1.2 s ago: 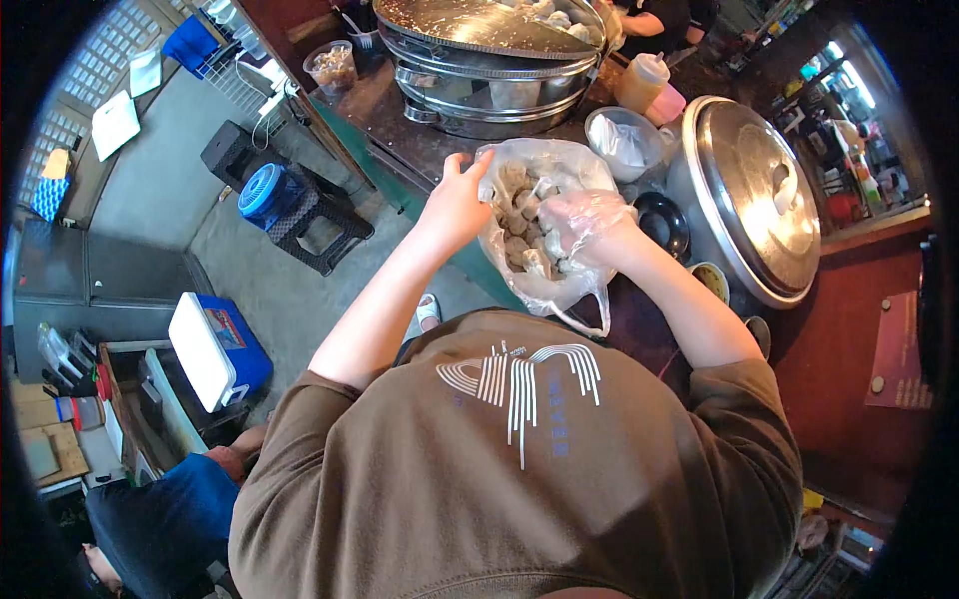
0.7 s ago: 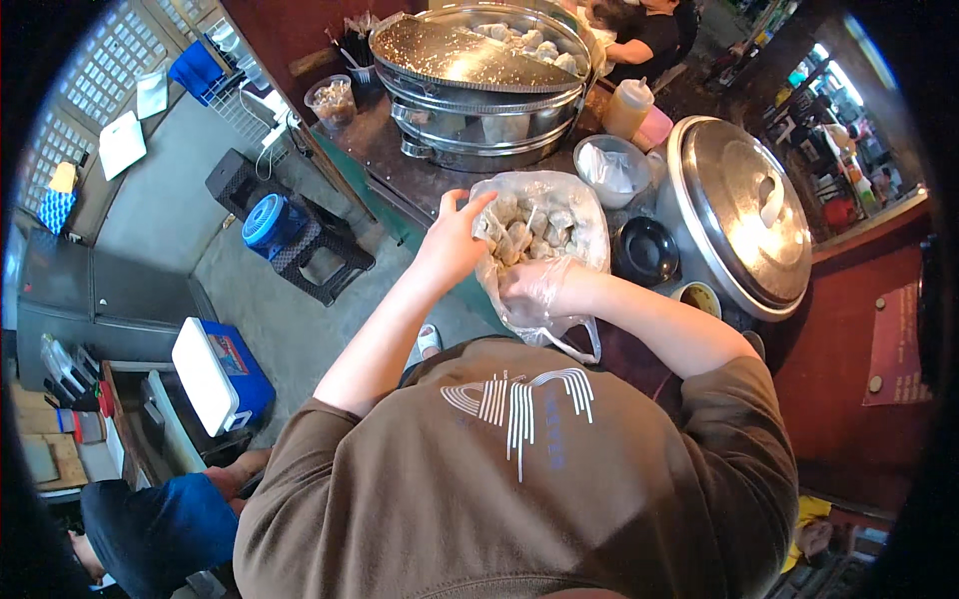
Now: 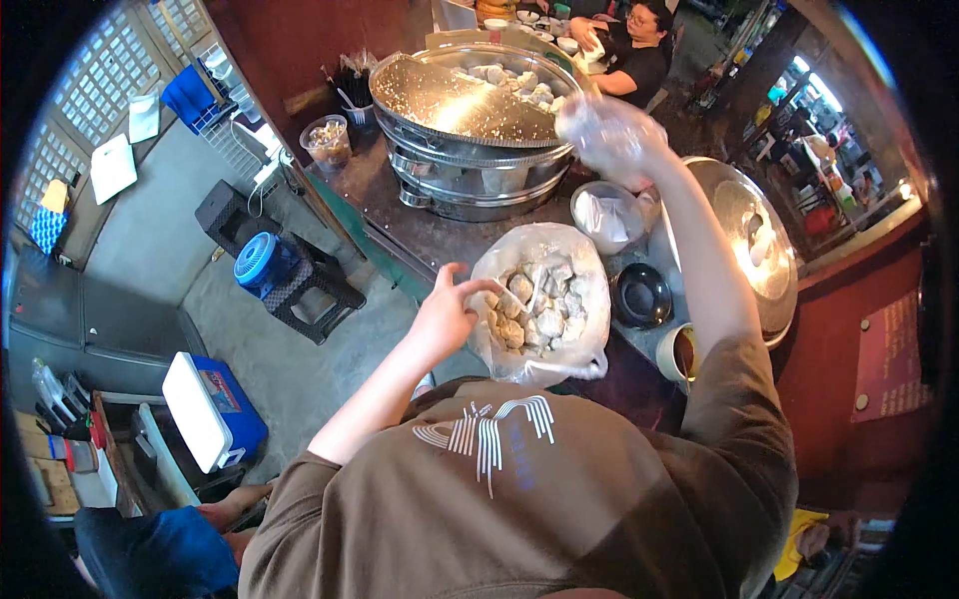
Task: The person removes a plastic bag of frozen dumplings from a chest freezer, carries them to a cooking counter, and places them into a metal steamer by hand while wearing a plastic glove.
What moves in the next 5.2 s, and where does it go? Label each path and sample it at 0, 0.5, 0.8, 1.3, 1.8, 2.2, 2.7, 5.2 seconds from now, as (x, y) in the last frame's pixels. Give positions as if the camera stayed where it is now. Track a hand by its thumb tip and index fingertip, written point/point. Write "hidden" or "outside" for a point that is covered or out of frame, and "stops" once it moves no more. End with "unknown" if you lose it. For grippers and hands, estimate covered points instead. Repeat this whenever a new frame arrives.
handful of pale dumplings: (581, 126) (561, 66) hidden hidden hidden hidden hidden hidden
handful of pale dumplings: hidden hidden hidden hidden hidden (498, 310) (574, 104) hidden
left hand: (466, 311)/(497, 284) (486, 337)/(503, 294) (480, 313)/(491, 264) (480, 287)/(487, 223) (474, 290)/(488, 229) (468, 283)/(485, 224) (475, 290)/(485, 230) (479, 294)/(495, 230)
right hand: (573, 132)/(565, 125) (567, 77)/(563, 62) (566, 268)/(555, 265) (509, 274)/(504, 256) (498, 321)/(498, 313) (495, 324)/(497, 314) (569, 113)/(563, 101) (594, 206)/(576, 172)

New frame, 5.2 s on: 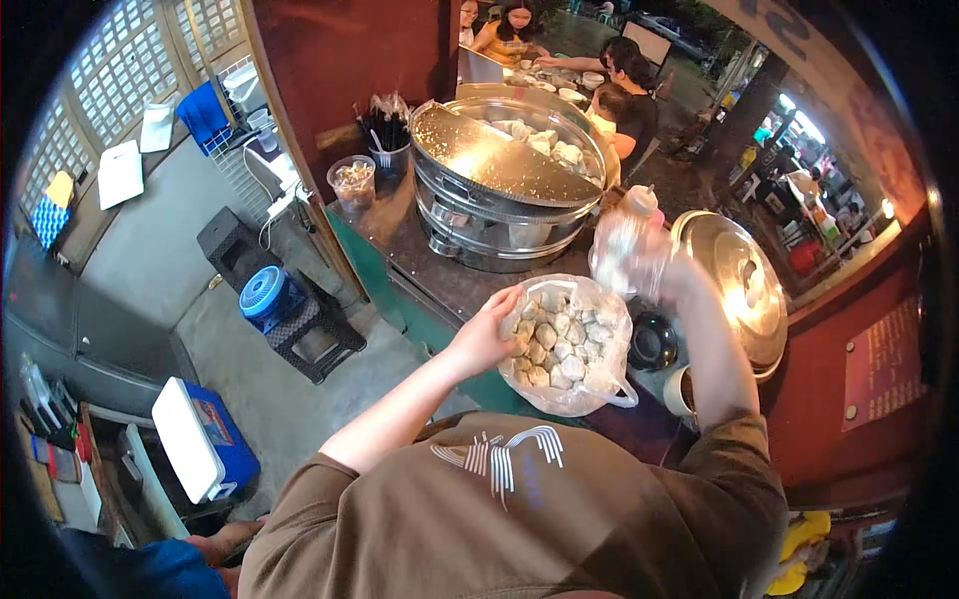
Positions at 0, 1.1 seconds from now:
right hand: (622, 262)/(605, 231) (596, 297)/(575, 291)

